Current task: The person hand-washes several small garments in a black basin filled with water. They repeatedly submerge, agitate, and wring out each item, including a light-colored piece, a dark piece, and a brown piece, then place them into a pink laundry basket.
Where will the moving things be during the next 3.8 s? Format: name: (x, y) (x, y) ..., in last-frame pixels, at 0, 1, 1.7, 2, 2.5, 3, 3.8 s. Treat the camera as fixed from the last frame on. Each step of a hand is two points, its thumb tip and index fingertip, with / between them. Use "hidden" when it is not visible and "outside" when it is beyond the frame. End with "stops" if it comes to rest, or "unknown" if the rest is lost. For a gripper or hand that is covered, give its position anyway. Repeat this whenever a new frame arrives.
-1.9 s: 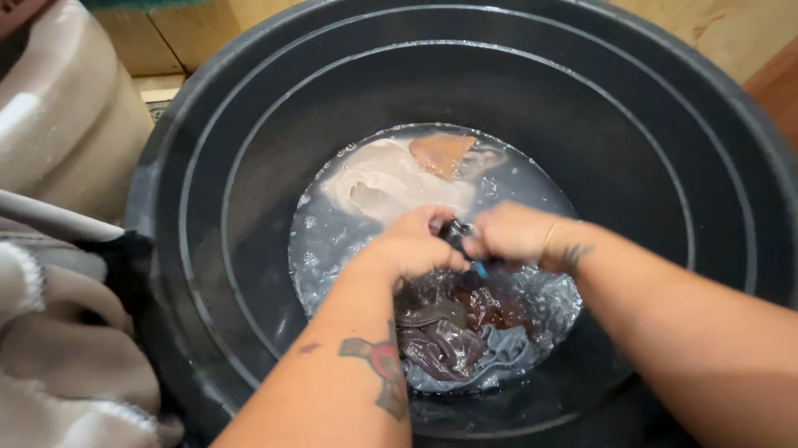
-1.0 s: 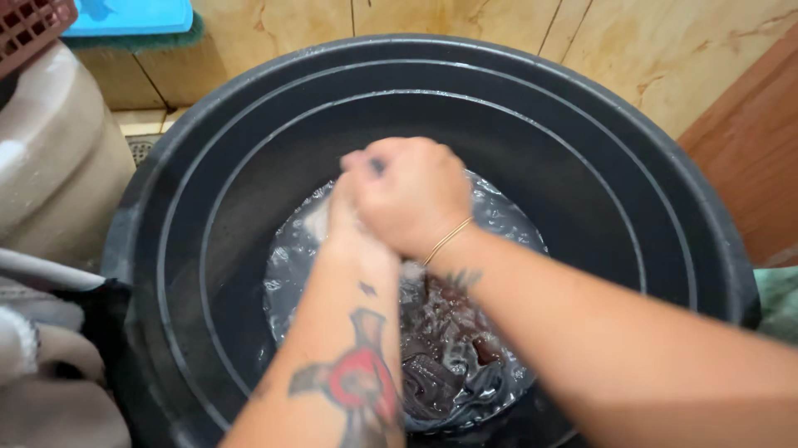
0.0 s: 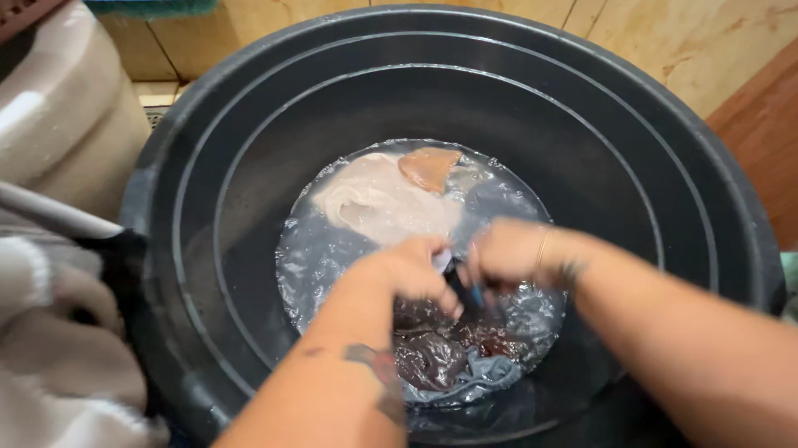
small dark gray garment with white and blue trim: (458, 274) (548, 116) (474, 146) (457, 153) (472, 211) hidden hidden
left hand: (454, 311)/(459, 272) (575, 89)/(555, 64) (416, 115)/(413, 124) (412, 108)/(420, 125) (351, 180)/(368, 190) (371, 188)/(379, 201) (398, 193)/(401, 201)
right hand: (466, 273)/(465, 283) (563, 87)/(497, 112) (506, 98)/(471, 135) (492, 113)/(469, 141) (476, 187)/(467, 195) outside (491, 183)/(485, 189)

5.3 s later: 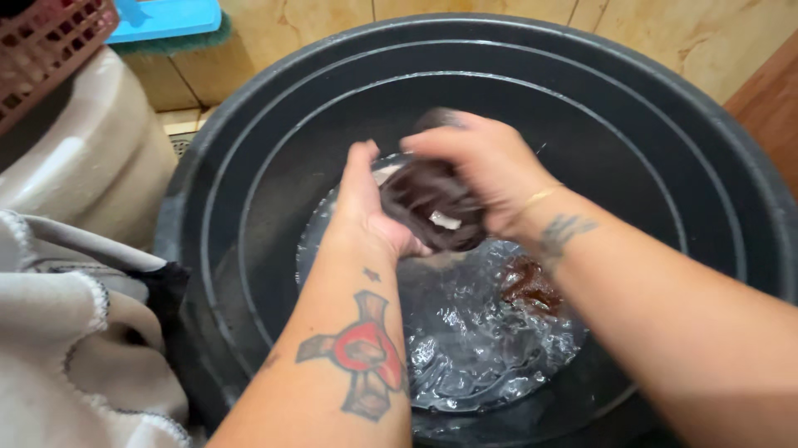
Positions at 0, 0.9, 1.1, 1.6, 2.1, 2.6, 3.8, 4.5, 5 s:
dark gray-brown underwear: (433, 203) (478, 243) (452, 260) (482, 287) (463, 199) (471, 191) (466, 187) (468, 164) (427, 289)
left hand: (377, 131)/(431, 147) (383, 195)/(391, 196) (421, 262)/(414, 255) (433, 315)/(412, 304) (413, 96)/(451, 124) (444, 133)/(461, 137) (445, 114)/(471, 124) (430, 101)/(450, 114) (435, 337)/(430, 320)
right hand: (409, 133)/(410, 145) (527, 179)/(526, 188) (485, 295)/(482, 284) (492, 234)/(492, 220) (485, 149)/(459, 176) (459, 133)/(475, 148) (495, 175)/(469, 205) (510, 132)/(517, 157) (485, 350)/(466, 348)

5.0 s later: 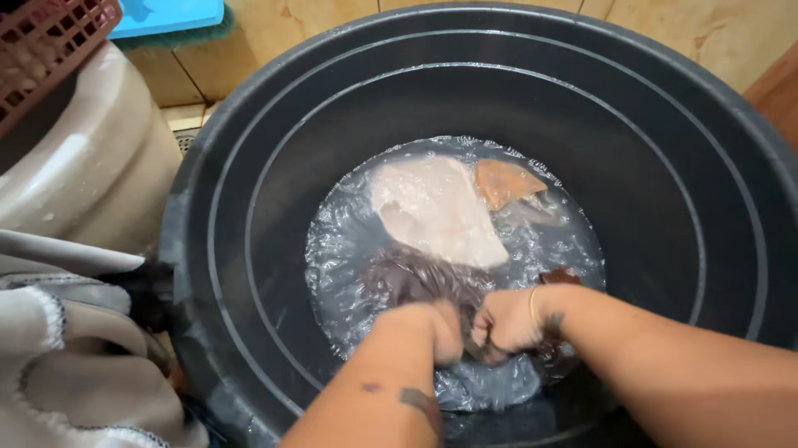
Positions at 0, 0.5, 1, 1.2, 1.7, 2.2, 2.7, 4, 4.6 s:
dark gray-brown underwear: (436, 289) (459, 222) (481, 232) (514, 214) (471, 144) (483, 184) (455, 294) outside outside
left hand: (445, 339)/(439, 320) (413, 169)/(440, 181) (472, 132)/(484, 137) (477, 111)/(511, 133) (383, 82)/(442, 96) (468, 106)/(473, 125) (470, 360)/(459, 331) unknown
right hand: (496, 352)/(476, 350) (535, 124)/(504, 143) (456, 115)/(464, 144) (486, 138)/(494, 164) (479, 2)/(459, 42) (501, 106)/(505, 148) (498, 361)/(492, 358) outside outside

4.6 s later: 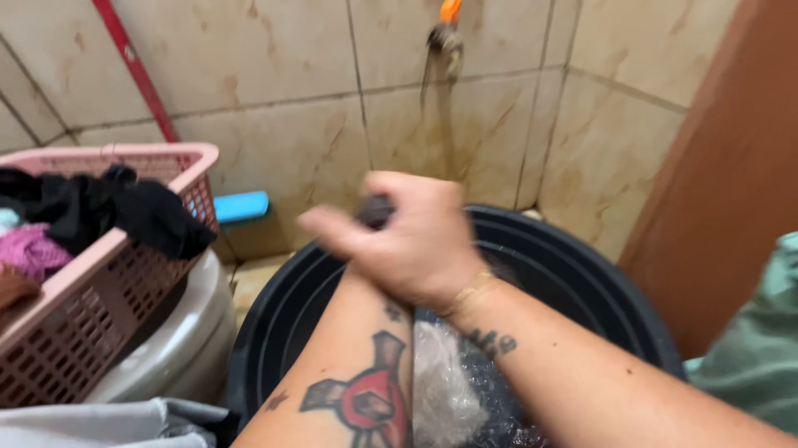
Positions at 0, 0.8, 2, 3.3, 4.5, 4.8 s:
dark gray-brown underwear: (377, 212) (455, 362) (470, 310) (436, 306) (469, 291) (443, 302)
left hand: (421, 207)/(433, 211) (413, 322)/(409, 321) (506, 314)/(470, 286) (415, 275)/(419, 281) (436, 253)/(433, 257) (408, 272)/(420, 279)
right hand: (345, 212)/(388, 230) (498, 310)/(500, 331) (502, 274)/(480, 293) (451, 277)/(437, 291) (479, 338)/(508, 303) (459, 343)/(466, 317)

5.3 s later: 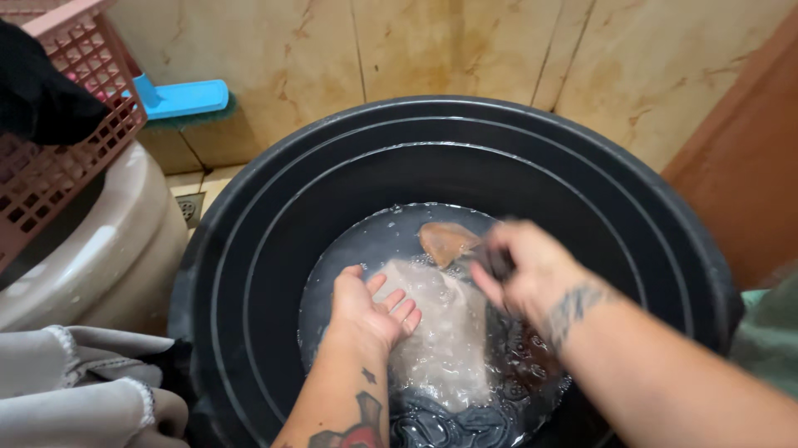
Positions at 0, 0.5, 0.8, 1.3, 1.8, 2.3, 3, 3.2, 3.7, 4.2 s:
blue-gray underwear: (451, 426) (451, 426) (451, 426) (451, 426) (401, 409) (360, 395) (476, 250) (444, 262) (469, 252) (458, 283)
cream underwear: (439, 333) (439, 333) (439, 333) (438, 327) (449, 339) (414, 330) stops
reddish-brown garment: (530, 361) (530, 361) (530, 361) (509, 335) (480, 302) (468, 421) stops
left hand: (360, 262)/(390, 268) (375, 261)/(397, 260) (399, 267)/(421, 268) (469, 425)/(459, 414) (433, 287)/(430, 283) (446, 394)/(440, 388) (437, 143)/(460, 163) (384, 158)/(427, 176) (432, 181)/(449, 191) (351, 212)/(402, 227)
right hand: (474, 220)/(485, 219) (418, 116)/(391, 140) (486, 230)/(476, 235) (514, 420)/(501, 415) (499, 282)/(492, 266) (496, 342)/(482, 294) (490, 232)/(468, 261) (448, 176)/(440, 190) (491, 198)/(487, 218) (518, 201)/(525, 217)

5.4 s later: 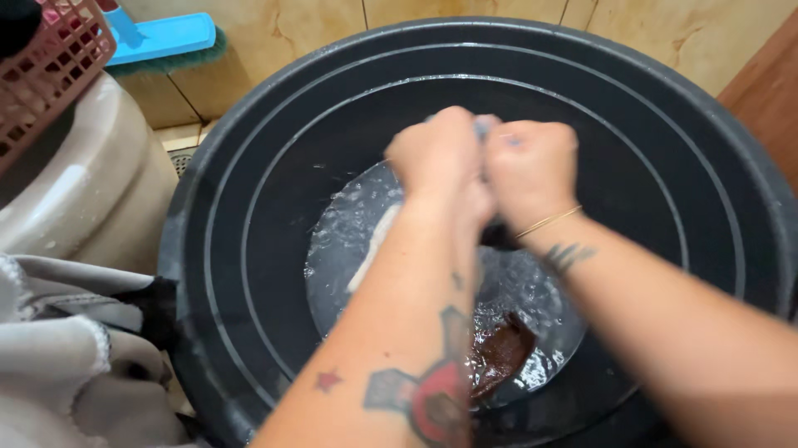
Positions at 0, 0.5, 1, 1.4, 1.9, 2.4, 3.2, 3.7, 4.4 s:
blue-gray underwear: (489, 187) (450, 148) (467, 162) (461, 143) (502, 172) (474, 217) (458, 186) (485, 190) (471, 275)
left hand: (462, 119)/(467, 118) (248, 60)/(394, 64) (352, 64)/(474, 104) (366, 91)/(422, 109) (458, 107)/(460, 119) (456, 281)/(434, 266) (404, 131)/(444, 163) (445, 141)/(456, 147) (485, 212)/(487, 228)
right hand: (478, 120)/(483, 149) (511, 86)/(511, 127) (467, 223)/(455, 211) (473, 87)/(449, 82) (524, 104)/(526, 130) (548, 118)/(540, 143) (447, 107)/(451, 124) (522, 146)/(535, 180) (482, 217)/(463, 217)

